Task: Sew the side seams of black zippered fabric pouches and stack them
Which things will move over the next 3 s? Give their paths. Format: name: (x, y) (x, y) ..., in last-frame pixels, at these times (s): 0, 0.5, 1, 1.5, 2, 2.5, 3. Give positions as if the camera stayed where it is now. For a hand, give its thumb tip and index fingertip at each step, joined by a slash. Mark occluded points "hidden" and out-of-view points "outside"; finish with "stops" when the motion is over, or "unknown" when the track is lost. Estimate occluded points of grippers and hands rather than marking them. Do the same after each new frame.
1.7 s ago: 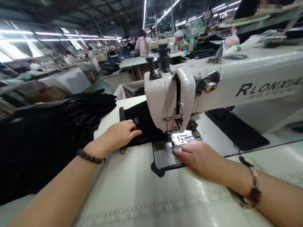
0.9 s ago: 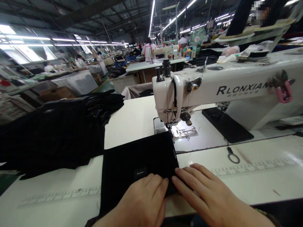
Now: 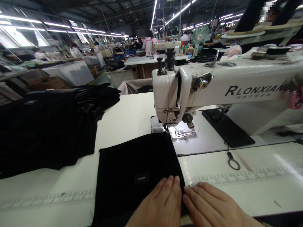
black zippered fabric pouch: (138, 178) (136, 153) (136, 137) (135, 129) (137, 135) (136, 131) (136, 129)
left hand: (176, 202)/(181, 187) (165, 179)/(172, 163) (162, 153)/(168, 145) (159, 136)/(164, 138) (159, 159)/(167, 149) (160, 152)/(166, 143) (158, 145)/(166, 136)
right hand: (212, 208)/(187, 202) (180, 175)/(176, 175) (173, 150)/(171, 151) (176, 139)/(174, 137) (173, 157)/(171, 146) (171, 150)/(171, 142) (173, 145)/(170, 135)

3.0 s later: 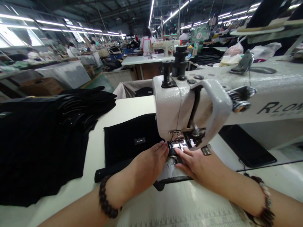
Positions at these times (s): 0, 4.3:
black zippered fabric pouch: (134, 143) outside

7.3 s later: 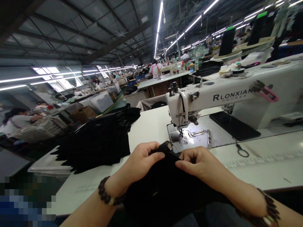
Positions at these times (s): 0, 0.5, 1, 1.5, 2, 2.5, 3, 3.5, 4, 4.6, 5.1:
black zippered fabric pouch: (161, 186) (160, 181) (163, 174) (164, 152) (169, 155) (170, 157) (169, 155) (166, 154) (162, 152) (161, 150) (160, 146)
left hand: (165, 155)/(164, 158) (168, 152)/(168, 155) (175, 152)/(177, 156) unknown
right hand: (177, 163)/(190, 170) (191, 165)/(177, 168) (193, 178)/(185, 176) (183, 140)/(182, 143) (188, 144)/(187, 148) (189, 144)/(187, 147) (189, 146)/(187, 150) (189, 147)/(185, 148) (191, 153)/(189, 155) (191, 151)/(187, 152) (189, 146)/(184, 147)

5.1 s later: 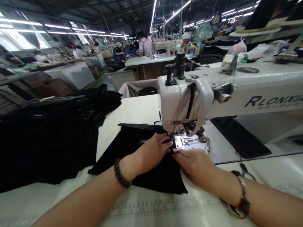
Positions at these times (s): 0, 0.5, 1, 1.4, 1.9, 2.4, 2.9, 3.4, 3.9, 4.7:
metal swing-away seam guide: (208, 146) (207, 152) (197, 152) (186, 145) (192, 141) stops
left hand: (167, 150)/(172, 146) (176, 202)/(175, 163) (169, 183)/(175, 169) (162, 165)/(166, 168) (155, 149)/(146, 163) (158, 152)/(149, 165) (159, 152)/(153, 164) (172, 178)/(182, 169) (175, 188)/(183, 176) (180, 199)/(186, 193)
right hand: (181, 160)/(174, 160) (205, 168)/(194, 160) (193, 154)/(198, 152) (184, 158)/(185, 156) (189, 183)/(182, 171) (189, 192)/(175, 182) (186, 201)/(183, 197) (194, 214)/(188, 205) (200, 221)/(188, 202) outside/(190, 213)

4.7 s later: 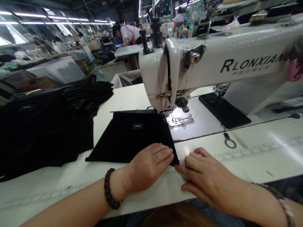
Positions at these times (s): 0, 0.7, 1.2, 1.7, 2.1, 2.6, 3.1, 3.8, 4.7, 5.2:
black zippered fabric pouch: (135, 137) (135, 137) (134, 138) (133, 136) (133, 128) (133, 116) (131, 110) (131, 110) (150, 176) (148, 175)
left hand: (168, 163)/(174, 159) (169, 164)/(175, 161) (171, 163)/(175, 161) (166, 167)/(174, 164) (163, 153)/(169, 151) (161, 134)/(165, 132) (160, 124)/(162, 124) (157, 118)/(160, 118) (169, 153)/(168, 135) (166, 151)/(167, 133)
right hand: (182, 184)/(179, 174) (189, 171)/(178, 162) (184, 169)/(180, 171) (189, 175)/(176, 167) (177, 161)/(172, 152) (171, 140)/(168, 133) (170, 138)/(167, 132) (170, 138)/(168, 132) (174, 140)/(171, 135) (177, 141)/(173, 138)

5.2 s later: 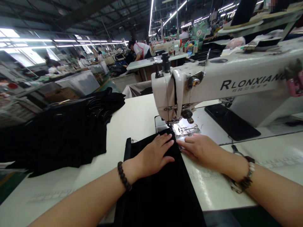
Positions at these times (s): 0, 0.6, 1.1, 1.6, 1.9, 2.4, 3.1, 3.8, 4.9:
black zippered fabric pouch: (155, 183) (157, 189) (158, 192) (158, 193) (158, 195) (158, 194) (158, 198) (155, 179) (150, 131)
left hand: (173, 160)/(173, 142) outside/(183, 222) outside outside outside outside outside outside (169, 153)/(170, 157)
right hand: (183, 150)/(180, 147) outside outside outside outside outside outside outside (187, 160)/(177, 155)

